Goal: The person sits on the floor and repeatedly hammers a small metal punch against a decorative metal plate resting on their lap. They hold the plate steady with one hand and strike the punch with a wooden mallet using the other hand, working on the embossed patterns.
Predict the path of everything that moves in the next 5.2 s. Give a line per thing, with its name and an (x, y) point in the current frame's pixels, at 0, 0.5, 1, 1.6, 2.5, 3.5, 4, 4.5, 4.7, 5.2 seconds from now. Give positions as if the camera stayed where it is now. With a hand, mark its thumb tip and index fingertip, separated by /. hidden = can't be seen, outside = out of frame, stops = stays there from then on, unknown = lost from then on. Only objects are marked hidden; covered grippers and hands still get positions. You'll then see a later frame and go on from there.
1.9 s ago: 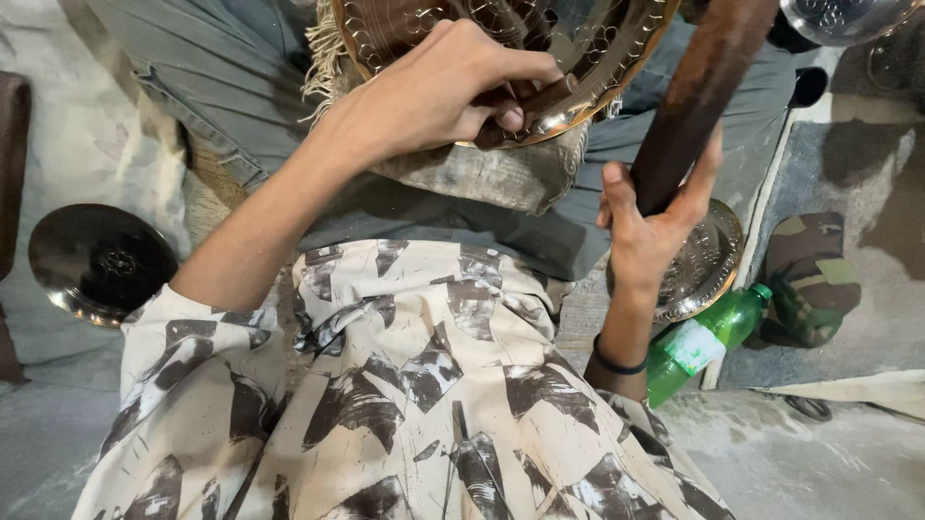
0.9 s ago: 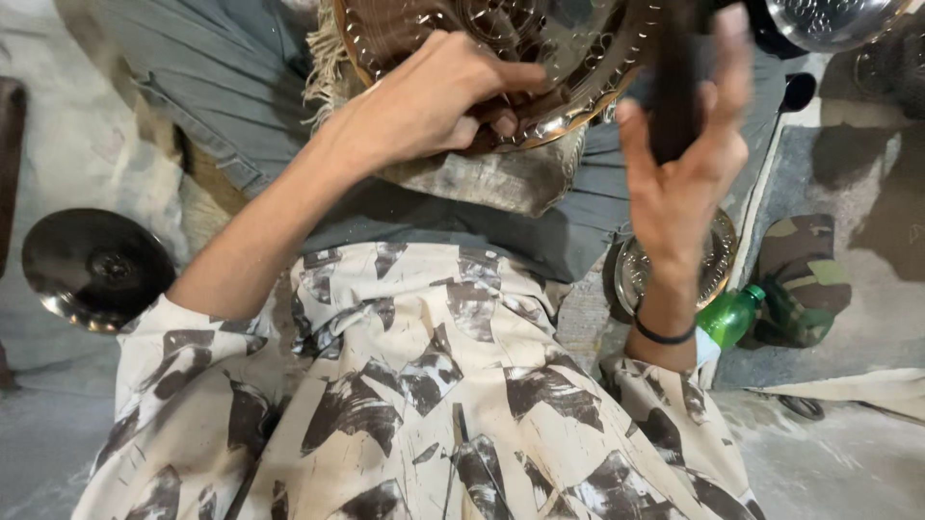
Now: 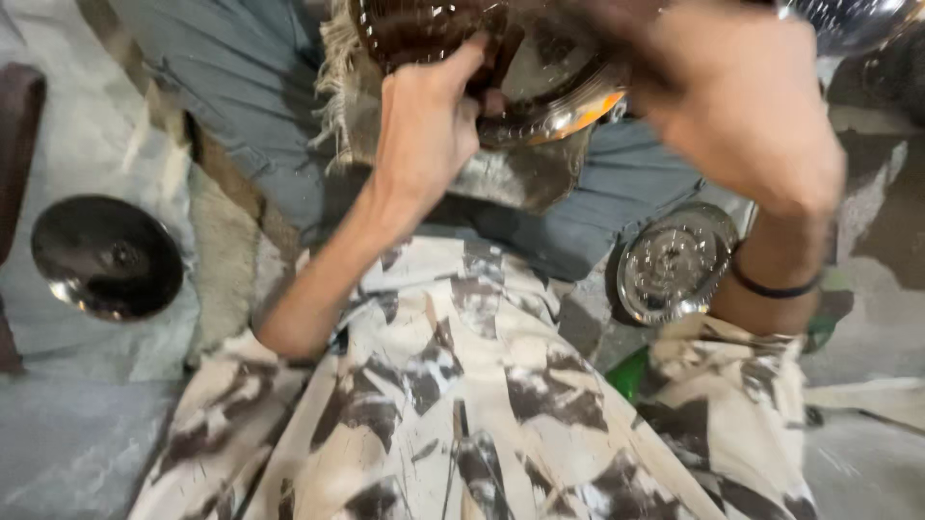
small metal punch: (502, 61) (500, 56) (516, 74) (534, 108) (535, 125) (527, 108) (484, 68) (450, 76) (437, 68) (524, 77)
dark wooden mallet stick: (624, 40) (699, 46) (754, 65) (590, 99) (713, 136) (586, 87) (617, 57) (539, 45) (682, 52) (740, 53)
left hand: (462, 96)/(487, 51) (482, 89)/(505, 40) (494, 99)/(514, 56) (508, 123)/(538, 83) (486, 132)/(530, 107) (491, 116)/(532, 80) (450, 93)/(480, 45) (450, 98)/(442, 69) (456, 81)/(452, 42) (509, 98)/(537, 53)
right hand: (643, 71)/outside (634, 91)/outside (639, 114)/(739, 33) (610, 151)/(641, 116) (610, 186)/(718, 141) (603, 141)/(656, 78) (626, 96)/(637, 37) (639, 93)/(609, 10) (647, 67)/(699, 5) (671, 66)/(762, 36)

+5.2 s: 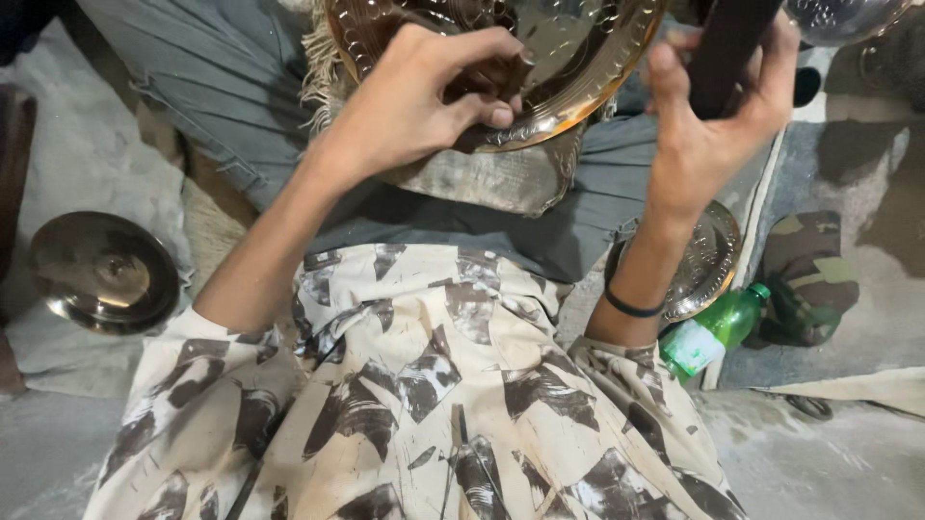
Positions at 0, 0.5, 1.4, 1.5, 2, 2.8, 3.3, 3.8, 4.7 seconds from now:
small metal punch: (512, 79) (526, 76) (517, 93) (533, 100) (529, 102) (531, 101) (493, 73) (473, 77) (531, 121)
dark wooden mallet stick: (731, 46) (718, 69) (603, 77) (642, 84) (588, 98) (657, 99) (666, 31) (538, 39) (656, 137)
left hand: (498, 101)/(524, 55) (500, 98)/(523, 46) (507, 117)/(534, 77) (490, 113)/(543, 67) (506, 124)/(545, 85) (500, 118)/(539, 78) (458, 103)/(493, 59) (466, 105)/(467, 52) (495, 130)/(546, 91)
right hand: (661, 62)/(753, 29) (652, 94)/(788, 14) (638, 121)/(660, 69) (628, 137)/(649, 98) (606, 169)/(656, 111) (631, 121)/(707, 41) (627, 76)/outside (641, 76)/(598, 1) (601, 176)/(687, 112)

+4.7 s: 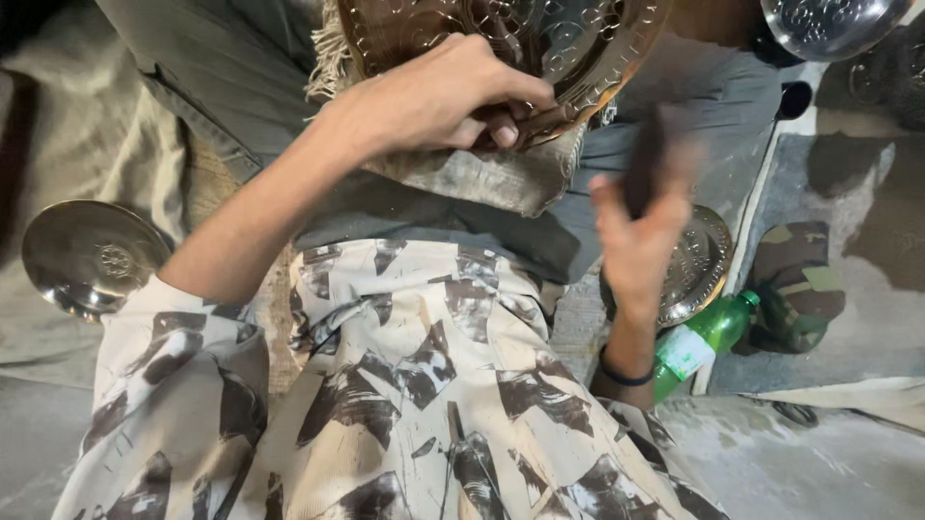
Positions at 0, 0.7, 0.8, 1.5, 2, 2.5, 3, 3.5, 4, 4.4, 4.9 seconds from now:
small metal punch: (532, 124) (534, 107) (536, 105) (472, 74) (508, 86) (535, 121) (537, 106) (489, 71) (471, 76) (511, 93) (525, 125)
dark wooden mallet stick: (653, 144) (598, 90) (717, 85) (617, 35) (624, 78) (707, 124) (753, 125) (686, 44) (696, 30) (585, 98) (647, 140)
left hand: (496, 132)/(547, 95) (497, 119)/(532, 91) (485, 117)/(521, 90) (451, 101)/(464, 53) (482, 107)/(517, 65) (497, 133)/(521, 108) (489, 124)/(533, 91) (455, 93)/(494, 54) (457, 96)/(473, 54) (492, 113)/(518, 75) (486, 132)/(534, 108)
right hand: (599, 181)/(684, 120) (612, 145)/(685, 79) (619, 136)/(674, 74) (642, 87)/(622, 15) (627, 125)/(690, 49) (594, 188)/(636, 128) (646, 154)/(810, 118) (625, 94)/(645, 38) (626, 47)/outside (605, 167)/(681, 82) (572, 214)/(645, 163)

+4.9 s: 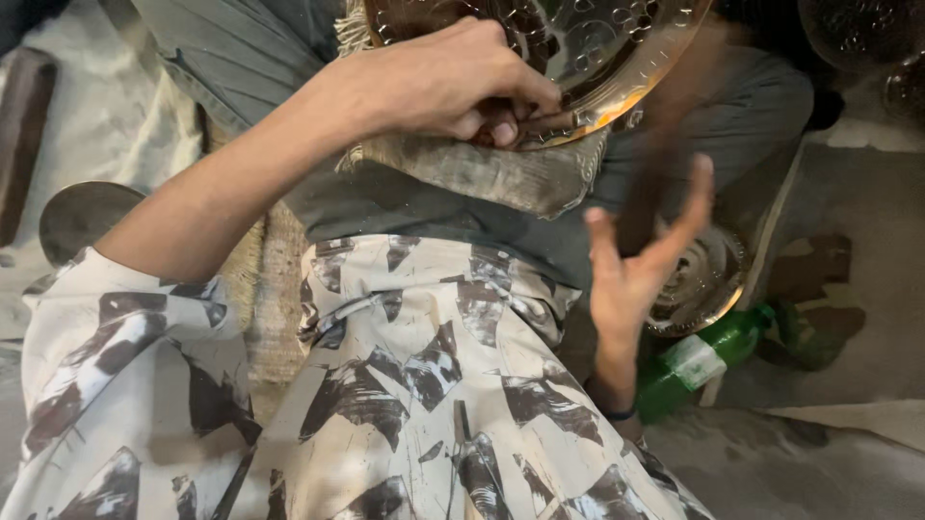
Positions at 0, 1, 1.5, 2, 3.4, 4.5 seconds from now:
small metal punch: (541, 124) (522, 75) (457, 63) (511, 75) (531, 104) (478, 59)
dark wooden mallet stick: (665, 144) (616, 67) (664, 21) (679, 83) (677, 120) (520, 40)
left hand: (500, 129)/(550, 107) (497, 101)/(517, 65) (454, 92)/(458, 49) (507, 108)/(539, 56) (473, 110)/(546, 92) (450, 84)/(483, 40)
right hand: (584, 216)/(662, 168) (610, 117)/(696, 23) (625, 84)/outside (611, 157)/(724, 84) (595, 193)/(683, 153) (607, 94)/outside

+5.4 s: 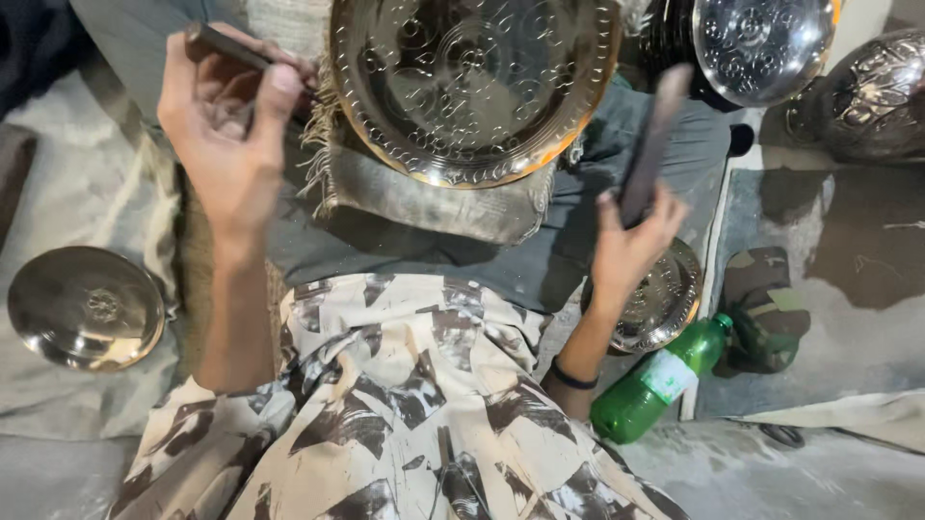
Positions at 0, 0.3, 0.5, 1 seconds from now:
large embossed metal plate: (471, 58) (471, 58) (446, 62) (580, 160)
small metal punch: (238, 53) (237, 29) (230, 34) (330, 159)
dark wooden mallet stick: (650, 147) (576, 207) stops
left hand: (286, 71)/(259, 59) (285, 37)/(260, 46) (298, 23)/(267, 47) (406, 160)/(385, 157)
right hand: (597, 193)/(653, 173) (605, 148)/(616, 122) (592, 77)/(587, 69) (726, 168)/(725, 164)

